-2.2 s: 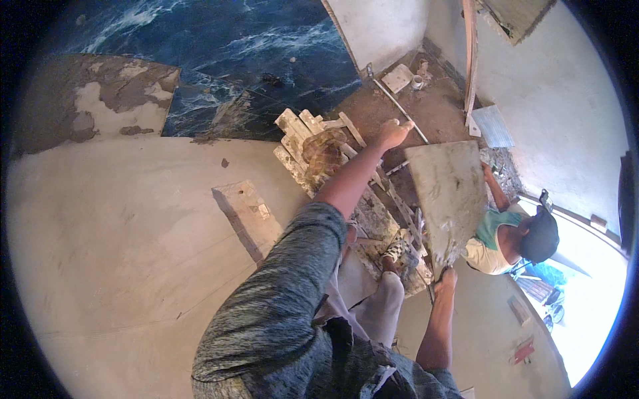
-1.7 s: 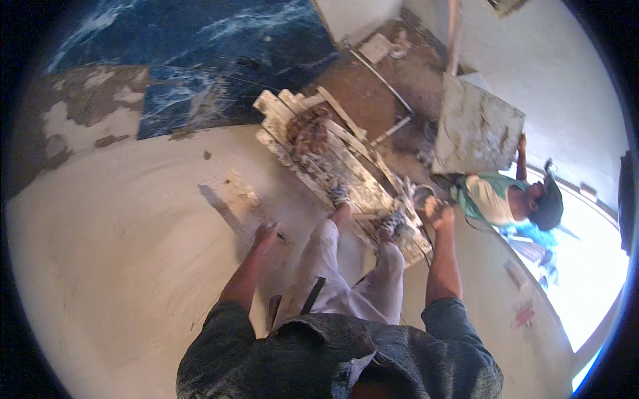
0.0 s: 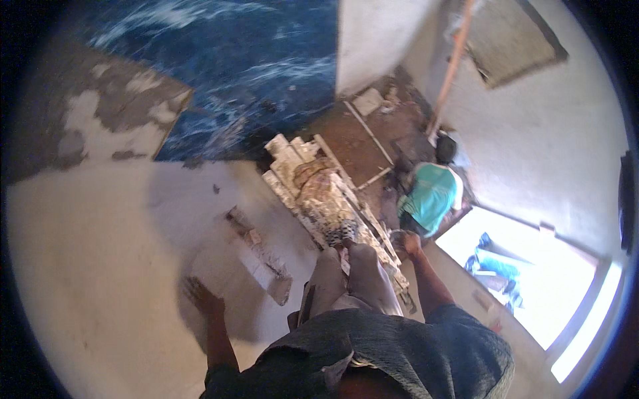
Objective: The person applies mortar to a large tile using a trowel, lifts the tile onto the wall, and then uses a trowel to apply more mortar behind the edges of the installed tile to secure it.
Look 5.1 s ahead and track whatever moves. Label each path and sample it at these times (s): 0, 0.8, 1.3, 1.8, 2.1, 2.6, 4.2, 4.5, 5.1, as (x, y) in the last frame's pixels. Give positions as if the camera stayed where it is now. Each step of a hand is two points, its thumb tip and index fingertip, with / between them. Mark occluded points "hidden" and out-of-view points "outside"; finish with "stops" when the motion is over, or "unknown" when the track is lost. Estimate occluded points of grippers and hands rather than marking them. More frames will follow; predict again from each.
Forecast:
metal scraper: hidden hidden (391, 225) (391, 229) (391, 234) (399, 240) hidden hidden hidden
left hand: (222, 295)/(195, 277) (213, 291)/(189, 273) (217, 298)/(195, 271) (206, 274)/(195, 261) (206, 269)/(196, 259) (226, 252)/(213, 240) (235, 202)/(230, 199) (231, 200)/(229, 197) (233, 194)/(230, 195)
right hand: (401, 231)/(396, 232) (402, 241)/(398, 242) (385, 236)/(388, 227) (383, 228)/(383, 227) (386, 233)/(381, 234) (389, 244)/(392, 242) (389, 216)/(387, 219) (393, 222)/(391, 223) (393, 226)/(390, 227)

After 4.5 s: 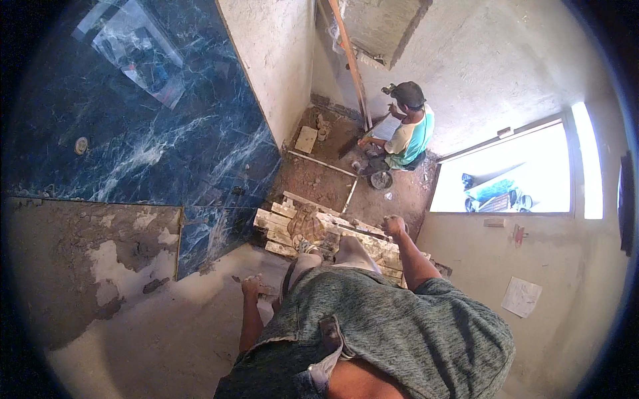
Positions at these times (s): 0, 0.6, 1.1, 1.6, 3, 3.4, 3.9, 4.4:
left hand: (260, 279)/(257, 278) (259, 273)/(257, 276) (263, 269)/(254, 269) (262, 265)/(257, 267) (208, 265)/(202, 274) (128, 255)/(127, 274) (126, 262)/(126, 277) (55, 216)/(34, 213)
right hand: (385, 217)/(384, 219) (386, 219)/(385, 222) (388, 223)/(387, 226) (385, 219)/(384, 221) (370, 206)/(370, 209) (372, 196)/(370, 203) (369, 206)/(371, 208) (365, 201)/(364, 206)

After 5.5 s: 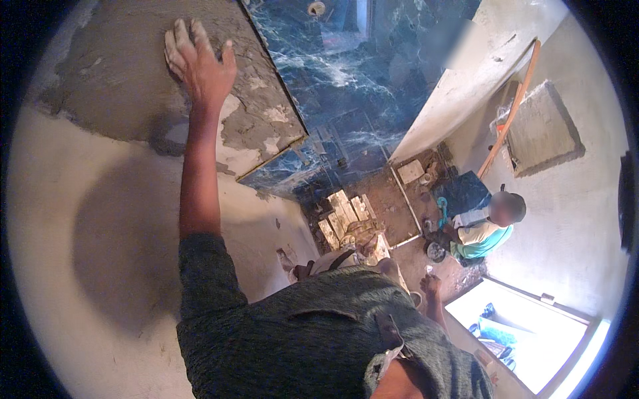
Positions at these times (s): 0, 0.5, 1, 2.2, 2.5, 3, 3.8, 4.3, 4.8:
blue suction cup tile lifter: (442, 211) (442, 211) (442, 211) (425, 295) (397, 317) (396, 317) hidden hidden hidden
left hand: (235, 40)/(202, 18) (291, 195)/(276, 184) (291, 187)/(281, 178) (405, 183)/(408, 176) (401, 184)/(403, 178) (389, 185)/(391, 179) (348, 175)/(347, 167) (268, 162)/(255, 161) (267, 163)/(259, 158)
right hand: (427, 273)/(426, 276) (427, 280)/(425, 281) (433, 262)/(440, 259) (413, 303)/(417, 304) (390, 321)/(393, 324) (407, 320)/(410, 323) (406, 262)/(411, 259) (439, 258)/(439, 253) (376, 179)/(376, 170)

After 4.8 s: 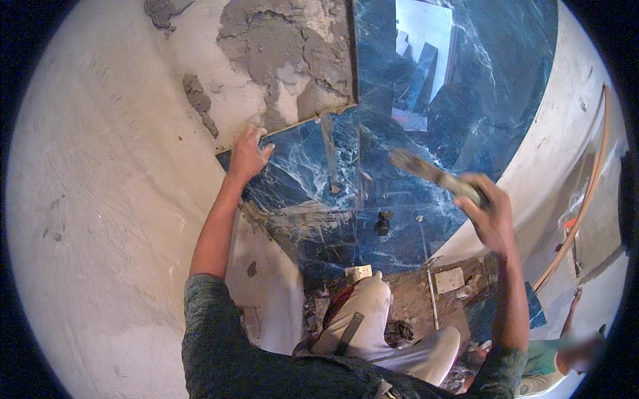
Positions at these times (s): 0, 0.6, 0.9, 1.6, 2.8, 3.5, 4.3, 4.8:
mortar-backed blue marble tile: (298, 168) (298, 168) (298, 168) (298, 168) (298, 168) (308, 198) (302, 228) (306, 234)
metal scraper: (439, 178) (311, 99) (291, 100) (300, 122) (325, 124) (377, 155) (387, 219) (386, 227)
left hand: (271, 146)/(263, 132) (271, 147)/(261, 131) (269, 149)/(258, 130) (274, 154)/(264, 134) (270, 160)/(260, 145) (264, 187)/(250, 172) (255, 231)/(266, 227) (256, 239)/(261, 236)
right hand: (460, 201)/(462, 187) (331, 94)/(324, 82) (316, 89)/(310, 83) (313, 128)/(321, 131) (330, 128)/(336, 123) (363, 172)/(368, 174) (372, 243)/(376, 230) (374, 250)/(377, 240)

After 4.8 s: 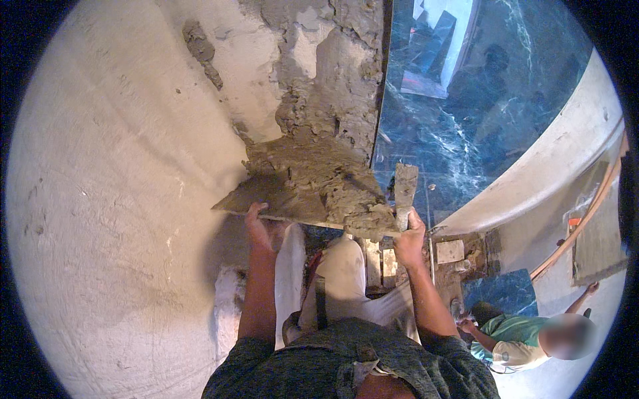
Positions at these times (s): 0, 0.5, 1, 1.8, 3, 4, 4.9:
mortar-backed blue marble tile: (315, 198) (312, 203) (310, 200) (318, 195) (314, 194) (292, 177) (305, 183)
metal scraper: (404, 198) (402, 222) (374, 274) (388, 256) hidden hidden hidden
left hand: (262, 203)/(267, 200) (259, 203)/(269, 200) (257, 207)/(265, 207) (263, 203)/(275, 200) (250, 199)/(260, 200) (242, 194)/(232, 203) (234, 192)/(219, 190)
right hand: (390, 221)/(393, 210) (399, 241)/(403, 236) (368, 283)/(371, 279) (380, 258)/(377, 256) (478, 317)/(478, 317) (438, 362)/(434, 364) (437, 376)/(435, 377)

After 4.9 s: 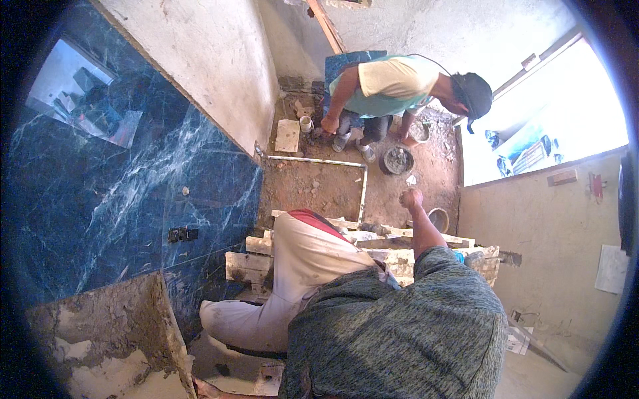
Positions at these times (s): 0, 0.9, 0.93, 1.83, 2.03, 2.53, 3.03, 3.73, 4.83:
mortar-backed blue marble tile: (174, 332) (169, 346) (169, 344) (169, 347) (170, 345) (169, 348) hidden hidden (171, 338)
right hand: (402, 190)/(403, 193) (389, 198)/(393, 200) (390, 197)/(394, 199) (397, 194)/(399, 197) (397, 198)/(400, 200) (394, 197)/(396, 201) (392, 199)/(393, 201) (391, 201)/(393, 202) (394, 184)/(394, 185)

